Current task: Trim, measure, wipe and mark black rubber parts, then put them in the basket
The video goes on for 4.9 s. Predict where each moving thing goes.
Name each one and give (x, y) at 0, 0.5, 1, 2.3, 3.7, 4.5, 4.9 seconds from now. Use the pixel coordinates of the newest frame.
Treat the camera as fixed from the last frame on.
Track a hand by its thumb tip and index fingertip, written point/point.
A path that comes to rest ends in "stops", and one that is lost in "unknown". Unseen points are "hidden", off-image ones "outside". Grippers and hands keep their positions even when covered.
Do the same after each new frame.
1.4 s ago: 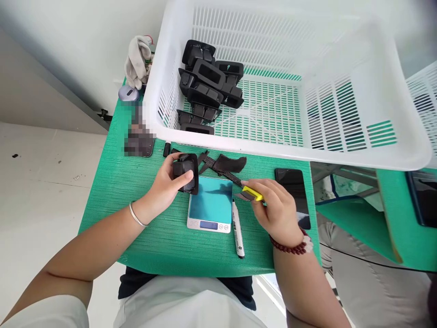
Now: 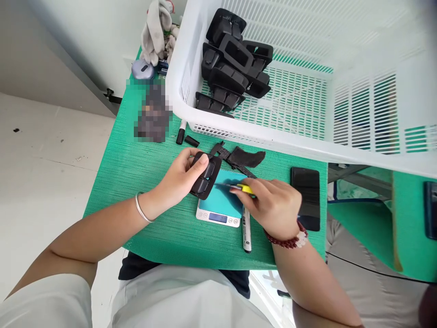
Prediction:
black rubber part: (206, 175) (205, 176) (210, 185) (205, 175) (209, 170) (205, 180) (206, 185)
yellow utility knife: (249, 190) (245, 191) (258, 187) (236, 199) (259, 192) (258, 196) (253, 200)
left hand: (208, 154)/(205, 161) (211, 155)/(204, 161) (225, 169)/(215, 172) (216, 156)/(207, 162) (222, 181)/(224, 158) (219, 185)/(201, 175) (219, 188)/(203, 180)
right hand: (232, 189)/(243, 187) (231, 189)/(241, 188) (241, 184)/(250, 184) (226, 196)/(234, 195) (239, 188)/(254, 190) (238, 191)/(252, 194) (236, 197)/(249, 197)

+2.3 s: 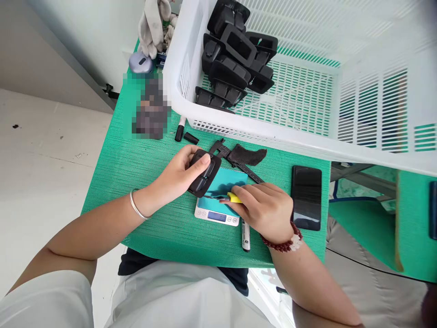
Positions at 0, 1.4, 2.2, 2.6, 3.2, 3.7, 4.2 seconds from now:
black rubber part: (204, 173) (208, 169) (204, 178) (205, 184) (203, 187) (202, 183) (201, 182)
yellow utility knife: (236, 198) (260, 191) (258, 195) (253, 199) (265, 192) (252, 196) (250, 199)
left hand: (216, 154)/(206, 160) (222, 179)/(223, 155) (218, 184)/(200, 174) (218, 187)/(202, 178) (215, 193)/(200, 182) (216, 193)/(200, 183) (212, 187)/(196, 178)
right hand: (225, 195)/(234, 194) (238, 187)/(254, 189) (238, 190)/(252, 193) (236, 196)/(249, 196) (239, 191)/(256, 192) (235, 192)/(250, 195) (233, 196)/(247, 197)

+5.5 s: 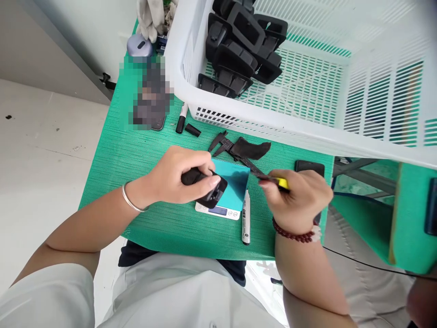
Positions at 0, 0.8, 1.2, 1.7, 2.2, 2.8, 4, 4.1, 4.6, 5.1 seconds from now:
black rubber part: (206, 187) (212, 199) (206, 178) (207, 182) (205, 177) (205, 177) (204, 174) (205, 175) (206, 180) (209, 184)
yellow utility knife: (282, 183) (301, 181) (256, 192) (258, 188) (253, 189) (260, 190) (258, 191) (257, 190) (258, 189) (262, 189)
left hand: (220, 184)/(206, 185) (227, 199)/(212, 198) (217, 169)/(201, 173) (220, 178)/(207, 178) (216, 173)/(203, 173) (217, 168)/(202, 173) (217, 167)/(200, 173) (216, 166)/(200, 172) (218, 174)/(203, 177) (220, 179)/(206, 181)
right hand: (256, 177)/(266, 179) (273, 173)/(279, 174) (237, 190)/(251, 189) (238, 186)/(253, 187) (234, 188)/(248, 188) (239, 188)/(255, 189) stops

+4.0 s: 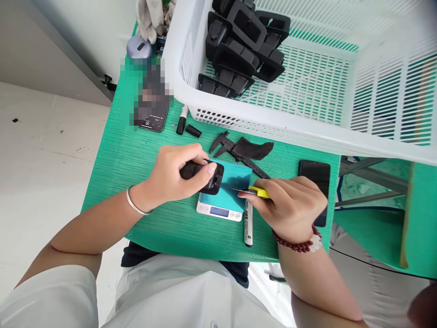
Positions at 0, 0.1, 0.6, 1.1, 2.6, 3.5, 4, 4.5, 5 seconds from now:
black rubber part: (204, 176) (205, 177) (207, 182) (209, 186) (224, 154) (232, 155) (235, 177) (232, 199) (213, 152)
yellow utility knife: (260, 192) (259, 191) (260, 190) (264, 191) (265, 183) (270, 184) (275, 189) (277, 185) (258, 186)
left hand: (217, 169)/(200, 175) (216, 168)/(200, 174) (218, 176)/(203, 179) (220, 182)/(206, 183) (222, 165)/(209, 139) (222, 158)/(223, 159) (235, 199)/(226, 191) (227, 210)/(238, 187) (212, 150)/(215, 139)
right hand: (239, 189)/(257, 189) (238, 189)/(256, 190) (239, 188)/(257, 189) (240, 188)/(258, 188) (240, 183)/(256, 184) (245, 179)/(258, 182) (264, 191)/(258, 189) (256, 185)/(254, 183) (239, 183)/(249, 182)

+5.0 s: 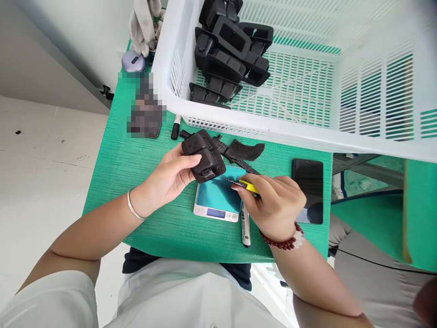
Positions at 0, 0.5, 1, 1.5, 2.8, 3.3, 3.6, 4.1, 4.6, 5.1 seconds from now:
black rubber part: (203, 156) (200, 155) (204, 161) (202, 161) (207, 175) (207, 174) (208, 175) (208, 174) (207, 172) (208, 177)
yellow utility knife: (250, 187) (256, 185) (263, 183) (255, 188) (258, 185) (261, 182) (261, 181) (263, 181) (247, 193) (250, 190)
left hand: (202, 154)/(206, 144) (205, 161)/(201, 145) (206, 162)/(205, 149) (207, 158)/(208, 150) (214, 172)/(218, 163) (213, 167)/(216, 160) (214, 173)/(218, 163) (213, 169)/(216, 160) (213, 170)/(216, 160) (212, 176)/(219, 161)
right hand: (232, 184)/(242, 183) (237, 180)/(249, 180) (239, 180)/(250, 181) (235, 184)/(246, 184) (236, 182)/(247, 184) (240, 180)/(250, 182) (240, 180)/(251, 180) (240, 178)/(252, 179) (233, 189)/(242, 188) (233, 187)/(243, 186)

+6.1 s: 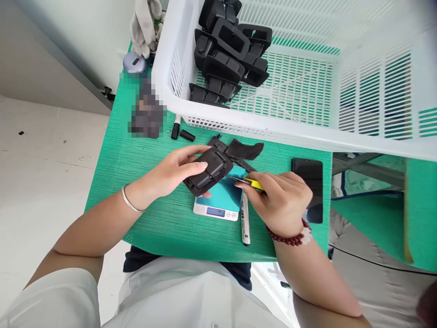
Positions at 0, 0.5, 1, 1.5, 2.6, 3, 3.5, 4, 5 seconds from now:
black rubber part: (208, 171) (206, 175) (210, 167) (203, 172) (198, 178) (199, 182) (197, 180) (199, 186) (202, 165)
yellow utility knife: (256, 184) (269, 177) (259, 185) (267, 179) (257, 192) (262, 185) (254, 193) (259, 186) (247, 188)
left hand: (211, 163)/(219, 148) (212, 168)/(214, 162) (211, 158)/(215, 148) (210, 160)/(208, 159) (204, 165)/(205, 165) (208, 171)/(207, 170) (207, 170)/(205, 169) (210, 178)/(208, 177) (211, 164)/(202, 149)
right hand: (239, 180)/(249, 180) (248, 174)/(257, 176) (236, 182)/(250, 181) (244, 177)/(254, 178) (237, 194)/(245, 191) (238, 186)/(249, 185) (235, 191)/(246, 189) (238, 186)/(248, 184) (230, 187)/(241, 185)

